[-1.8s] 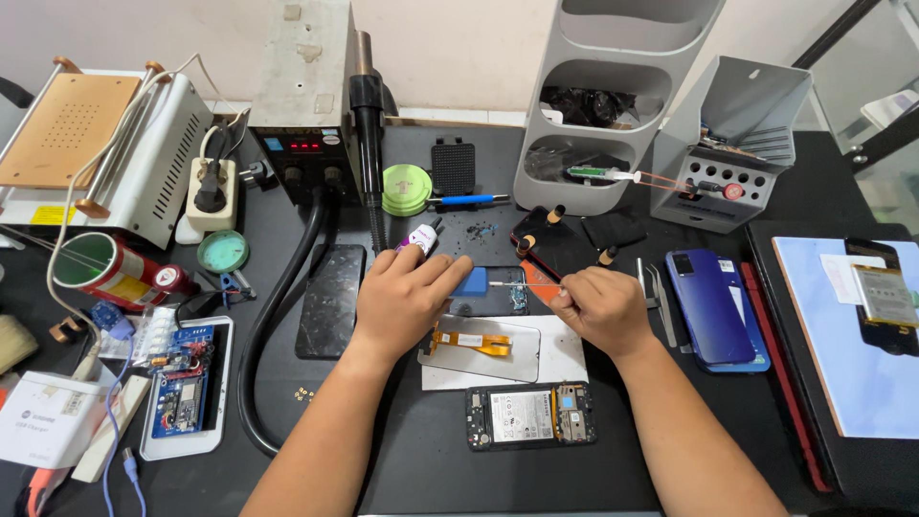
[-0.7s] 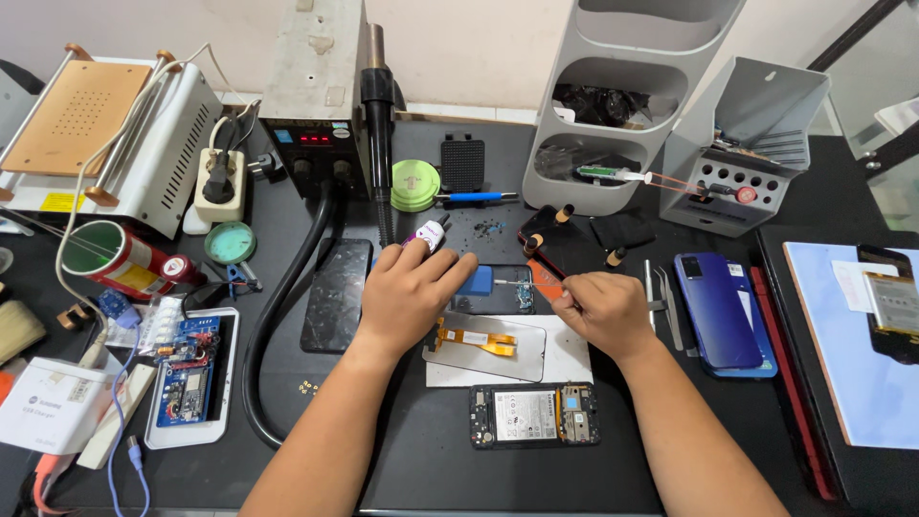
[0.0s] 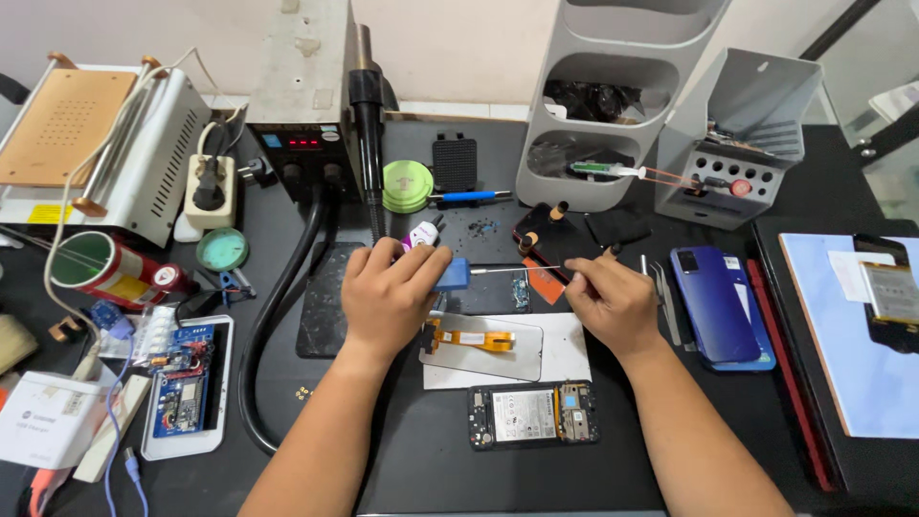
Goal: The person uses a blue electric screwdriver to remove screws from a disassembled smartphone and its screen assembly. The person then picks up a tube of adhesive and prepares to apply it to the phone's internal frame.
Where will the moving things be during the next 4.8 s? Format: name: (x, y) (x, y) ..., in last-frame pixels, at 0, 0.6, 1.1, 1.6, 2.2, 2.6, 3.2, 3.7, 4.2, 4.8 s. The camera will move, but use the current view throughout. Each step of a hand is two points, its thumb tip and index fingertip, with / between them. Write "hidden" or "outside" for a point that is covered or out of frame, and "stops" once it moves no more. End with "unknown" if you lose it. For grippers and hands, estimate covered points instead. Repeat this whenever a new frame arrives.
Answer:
blue electric screwdriver: (439, 274) (440, 276) (468, 287) (511, 298) (617, 291) (669, 351) (663, 369) (651, 380) (652, 350) (648, 341)
left hand: (433, 273)/(446, 253) (453, 287)/(450, 255) (479, 283)/(472, 242) (517, 328)/(512, 281) (483, 390)/(494, 324) (479, 392)/(491, 328) (477, 392)/(488, 334) (478, 390)/(488, 332) (477, 387)/(487, 332) (476, 389)/(490, 324)
right hand: (578, 272)/(572, 262) (591, 261)/(635, 233) (514, 314)/(552, 267) (508, 321)/(523, 274) (602, 284)/(629, 243) (651, 343)/(679, 295) (650, 358)/(677, 326) (639, 366)/(663, 336) (639, 344)/(665, 316) (632, 335)/(661, 305)

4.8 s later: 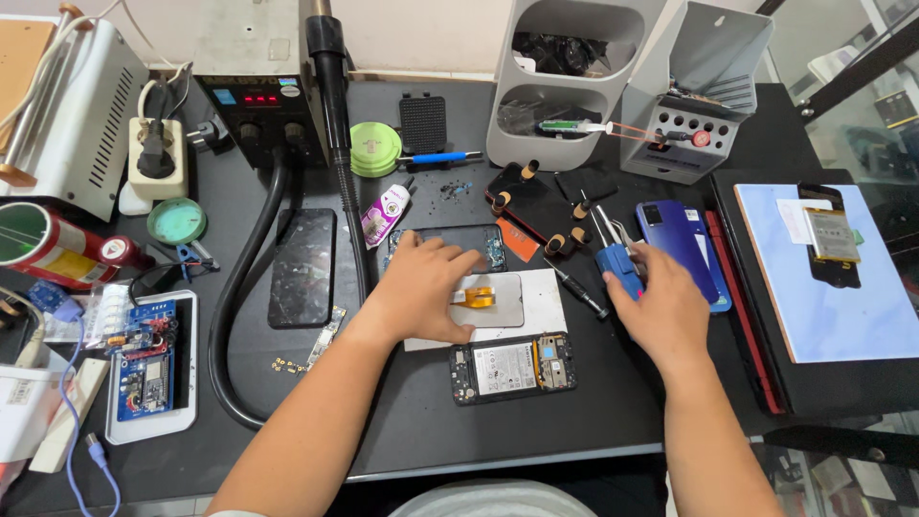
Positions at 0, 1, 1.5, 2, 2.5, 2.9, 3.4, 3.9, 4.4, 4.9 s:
phone screen with orange flex cable: (470, 302) (483, 265) (434, 228) (480, 266) (467, 298) stops
phone internal frame with battery: (513, 368) (513, 368) (513, 368) (513, 368) (514, 367) (516, 363) (506, 246) (506, 273) (444, 251) (430, 243)
left hand: (464, 334)/(475, 270) (480, 298)/(462, 241) (394, 223)/(453, 213) (485, 296)/(470, 243) (470, 325)/(464, 276) (463, 330)/(460, 282) (491, 309)/(473, 211) (477, 294)/(501, 220) (404, 203)/(489, 228) (376, 188)/(467, 195)
right hand: (609, 274)/(635, 244) (734, 352)/(764, 339) (504, 279)/(517, 270) (544, 329)/(564, 297) (537, 402)/(523, 342) (533, 396)/(510, 331) (504, 294)/(526, 222) (517, 297)/(555, 218) (499, 276)/(513, 235) (492, 277)/(505, 241)

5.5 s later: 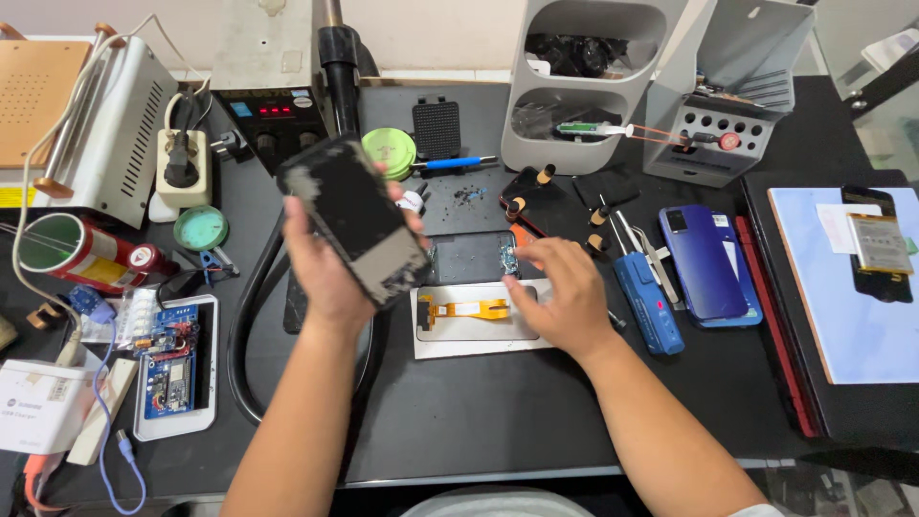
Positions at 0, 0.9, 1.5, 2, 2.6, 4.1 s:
phone internal frame with battery: (355, 221) (292, 263) (307, 274) (334, 291) (499, 350) (475, 344)
purple and white adhesive tube: (411, 203) (411, 203) (379, 223) (381, 208) (540, 249) (486, 274)
left hand: (286, 198)/(382, 173) (215, 252)/(301, 210) (236, 254)/(329, 214) (295, 284)/(365, 231) (528, 394)/(517, 318) (472, 295)/(471, 302)
right hand: (509, 277)/(524, 254) (442, 265)/(455, 236) (347, 197)/(379, 171) (343, 200)/(366, 187) (526, 259)/(530, 233) (491, 297)/(487, 292)

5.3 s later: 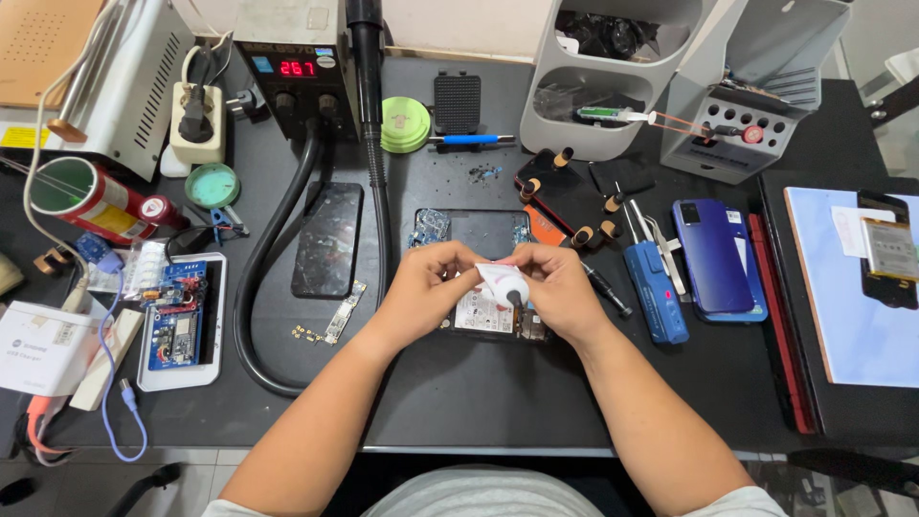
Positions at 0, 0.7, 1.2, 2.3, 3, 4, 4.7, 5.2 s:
purple and white adhesive tube: (500, 281) (490, 230) (489, 233) (492, 253) (493, 262) (491, 268) (486, 260) (495, 249)

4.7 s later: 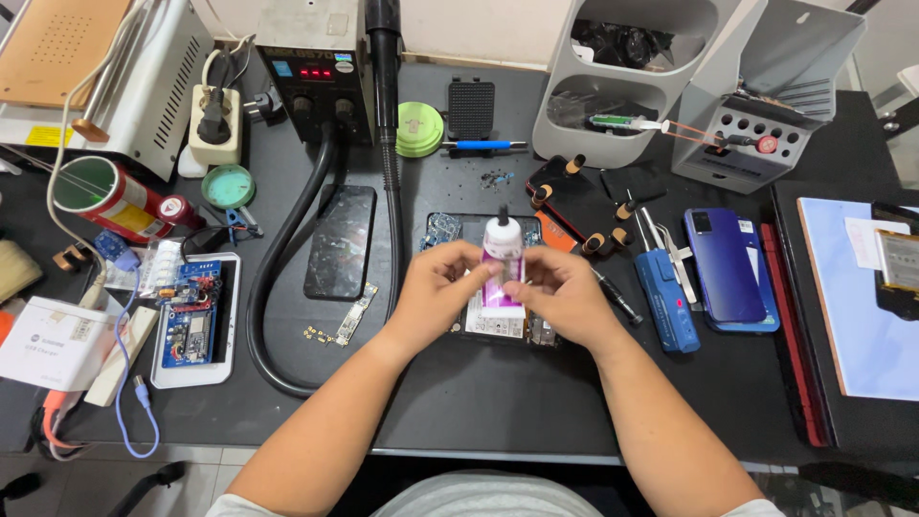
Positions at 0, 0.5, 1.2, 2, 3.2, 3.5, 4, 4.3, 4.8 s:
purple and white adhesive tube: (501, 266) (510, 255) (497, 236) (507, 240) (502, 247) (506, 246) (503, 256) (507, 262) (502, 272)
right hand: (510, 289)/(507, 270) (513, 274)/(516, 283) (505, 281)/(498, 283) (519, 262)/(517, 264) (509, 277)/(505, 272) stops

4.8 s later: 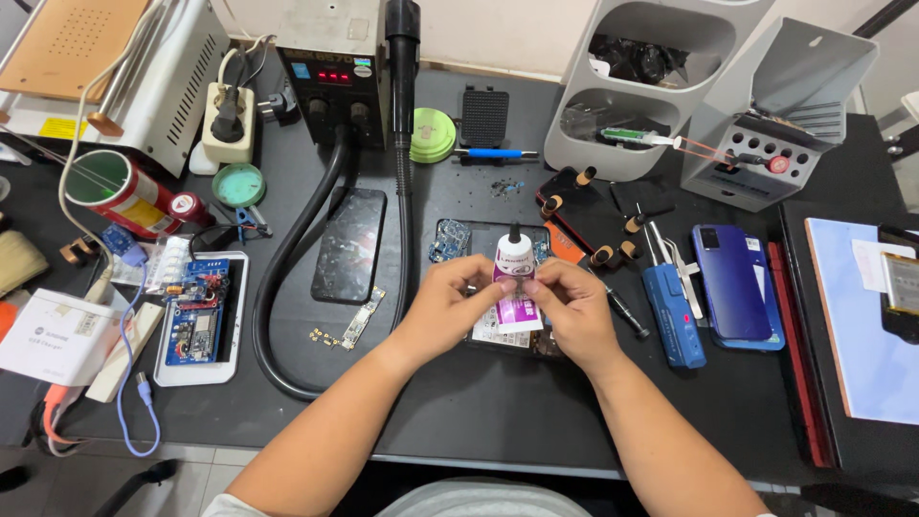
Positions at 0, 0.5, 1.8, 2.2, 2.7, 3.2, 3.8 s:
purple and white adhesive tube: (514, 283) (517, 284) (517, 261) (529, 269) (538, 277) (535, 282) (526, 285)
left hand: (509, 288)/(507, 291) (510, 286)/(506, 283) (511, 285)/(509, 283) (514, 292)/(513, 270) (493, 273)/(499, 259) (490, 287)/(472, 297) (491, 268)/(473, 286)
right hand: (526, 285)/(530, 293) (520, 286)/(522, 287) (527, 284)/(525, 260) (523, 286)/(519, 279) (535, 291)/(533, 274) (539, 290)/(534, 287) (533, 295)/(525, 277)

